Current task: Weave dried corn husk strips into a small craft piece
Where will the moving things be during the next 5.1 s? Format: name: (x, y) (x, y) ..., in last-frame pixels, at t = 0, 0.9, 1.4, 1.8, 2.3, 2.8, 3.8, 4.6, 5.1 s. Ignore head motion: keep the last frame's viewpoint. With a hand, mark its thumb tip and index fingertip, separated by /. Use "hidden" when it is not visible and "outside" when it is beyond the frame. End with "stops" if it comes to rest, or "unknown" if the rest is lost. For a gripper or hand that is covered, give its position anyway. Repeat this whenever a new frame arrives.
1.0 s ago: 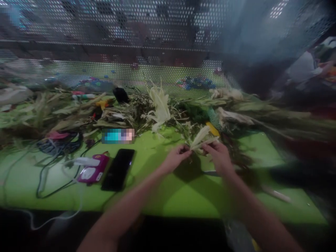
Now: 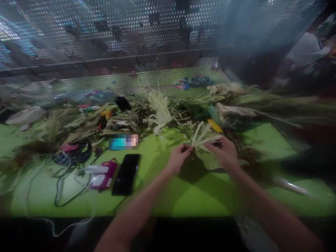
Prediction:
small bunch of pale corn husk strips: (200, 141) (191, 143) (198, 146) (198, 147) (188, 144) (188, 143) (191, 153) (195, 146) (194, 145)
right hand: (204, 144)/(207, 143) (197, 156)/(195, 155) (203, 144)/(205, 146) (198, 146)/(199, 150) (195, 155)/(196, 155) (196, 155)/(194, 155) (195, 160)/(187, 154) (199, 151)/(201, 150) (197, 154)/(194, 153)

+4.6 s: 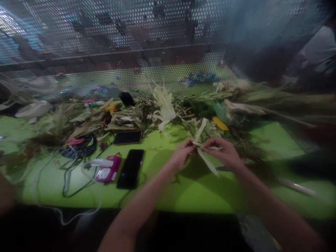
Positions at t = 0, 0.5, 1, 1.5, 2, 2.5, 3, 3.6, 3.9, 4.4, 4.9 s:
left hand: (199, 147)/(198, 144) (198, 144)/(197, 144) (197, 144)/(196, 143) (201, 148)/(200, 149) (201, 150)/(198, 147) (196, 147)/(195, 147) (197, 150)/(196, 149) (197, 146)/(197, 148) (195, 143)/(195, 147) (198, 145)/(197, 150) (199, 146)/(196, 151)
right hand: (204, 148)/(206, 147) (202, 151)/(199, 150) (201, 153)/(197, 151) (203, 145)/(205, 145) (202, 145)/(202, 148) (200, 149)/(201, 146) (207, 145)/(201, 145) (206, 147)/(202, 142) (203, 147)/(202, 145) (204, 142)/(202, 142) (204, 149)/(197, 143)

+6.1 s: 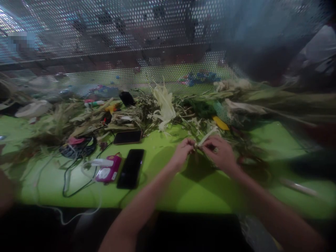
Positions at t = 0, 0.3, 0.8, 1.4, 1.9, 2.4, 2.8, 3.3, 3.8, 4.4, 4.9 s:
left hand: (193, 149)/(195, 146) (196, 149)/(194, 145) (198, 148)/(198, 144) (199, 148)/(197, 146) (198, 147)/(196, 146) (200, 147)/(198, 146) (200, 147)/(199, 147) (200, 145)/(198, 147) (202, 149)/(199, 147) (199, 146)/(196, 143) (195, 145)/(193, 139)
right hand: (204, 147)/(204, 148) (204, 147)/(204, 149) (204, 146)/(203, 146) (205, 146)/(202, 146) (202, 150)/(199, 148) (204, 148)/(201, 148) (206, 147)/(204, 148) (204, 148)/(202, 147) (204, 149)/(202, 149) (203, 151)/(202, 148) (210, 142)/(210, 142)

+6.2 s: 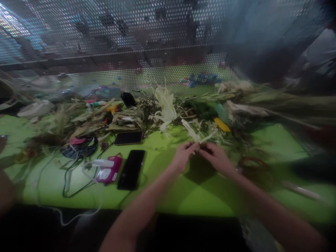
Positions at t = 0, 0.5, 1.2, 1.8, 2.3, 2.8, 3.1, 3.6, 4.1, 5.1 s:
small bunch of pale corn husk strips: (197, 141) (196, 143) (200, 145) (204, 148) (207, 149) (197, 142) (197, 142) (202, 145) (197, 142) (200, 144)
left hand: (199, 144)/(199, 145) (198, 144)/(198, 144) (202, 148)/(203, 151) (204, 150)/(207, 151) (205, 154)/(206, 153) (199, 146)/(197, 141) (197, 145)/(196, 143) (202, 148)/(203, 147) (197, 143)/(198, 145) (200, 146)/(202, 148)
right hand: (200, 151)/(199, 150) (199, 160)/(199, 163) (206, 148)/(202, 145) (207, 144)/(208, 147) (212, 141)/(212, 142) (201, 151)/(202, 153) (201, 156)/(202, 158) (203, 149)/(205, 148) (202, 149)/(203, 149) (205, 147)/(205, 149)

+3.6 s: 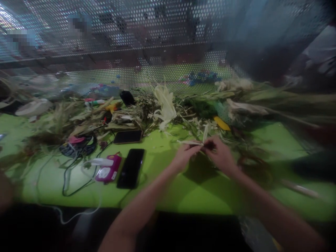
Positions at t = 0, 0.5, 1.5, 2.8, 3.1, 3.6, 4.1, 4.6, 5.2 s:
small bunch of pale corn husk strips: (201, 143) (196, 141) (199, 143) (207, 150) (201, 144) (197, 143) (197, 140) (203, 143) (202, 142)
left hand: (201, 147)/(202, 146) (196, 141)/(197, 144) (200, 145)/(202, 147) (205, 154)/(203, 160) (200, 146)/(201, 150) (197, 142)/(195, 147) (196, 142)/(199, 142) (200, 146)/(204, 145) (200, 146)/(202, 149)
right hand: (202, 148)/(204, 146) (201, 148)/(203, 148) (204, 146)/(204, 147) (209, 142)/(211, 144) (208, 142)/(211, 140) (203, 149)/(206, 152) (203, 148)/(201, 144) (204, 144)/(206, 147) (203, 145)/(203, 146)

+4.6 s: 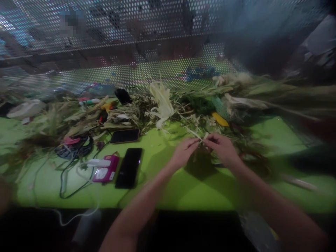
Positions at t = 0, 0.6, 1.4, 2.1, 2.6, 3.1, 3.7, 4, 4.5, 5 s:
small bunch of pale corn husk strips: (201, 141) (200, 140) (200, 139) (198, 139) (197, 144) (197, 145) (192, 140) (190, 140) (194, 141) (199, 142)
left hand: (198, 143)/(203, 142) (199, 144)/(200, 146) (201, 149)/(201, 149) (200, 145)/(199, 145) (198, 141)/(196, 145) (197, 143)/(194, 147) (193, 138)/(191, 140) (193, 138)/(190, 140) (196, 141)/(193, 141) (200, 144)/(199, 144)
right hand: (202, 141)/(205, 144) (201, 142)/(202, 143) (201, 144)/(201, 143) (201, 143)/(201, 141) (201, 144)/(203, 146) (201, 144)/(203, 147) (199, 149)/(194, 147) (197, 152)/(188, 150) (201, 150)/(194, 148) (202, 142)/(203, 142)

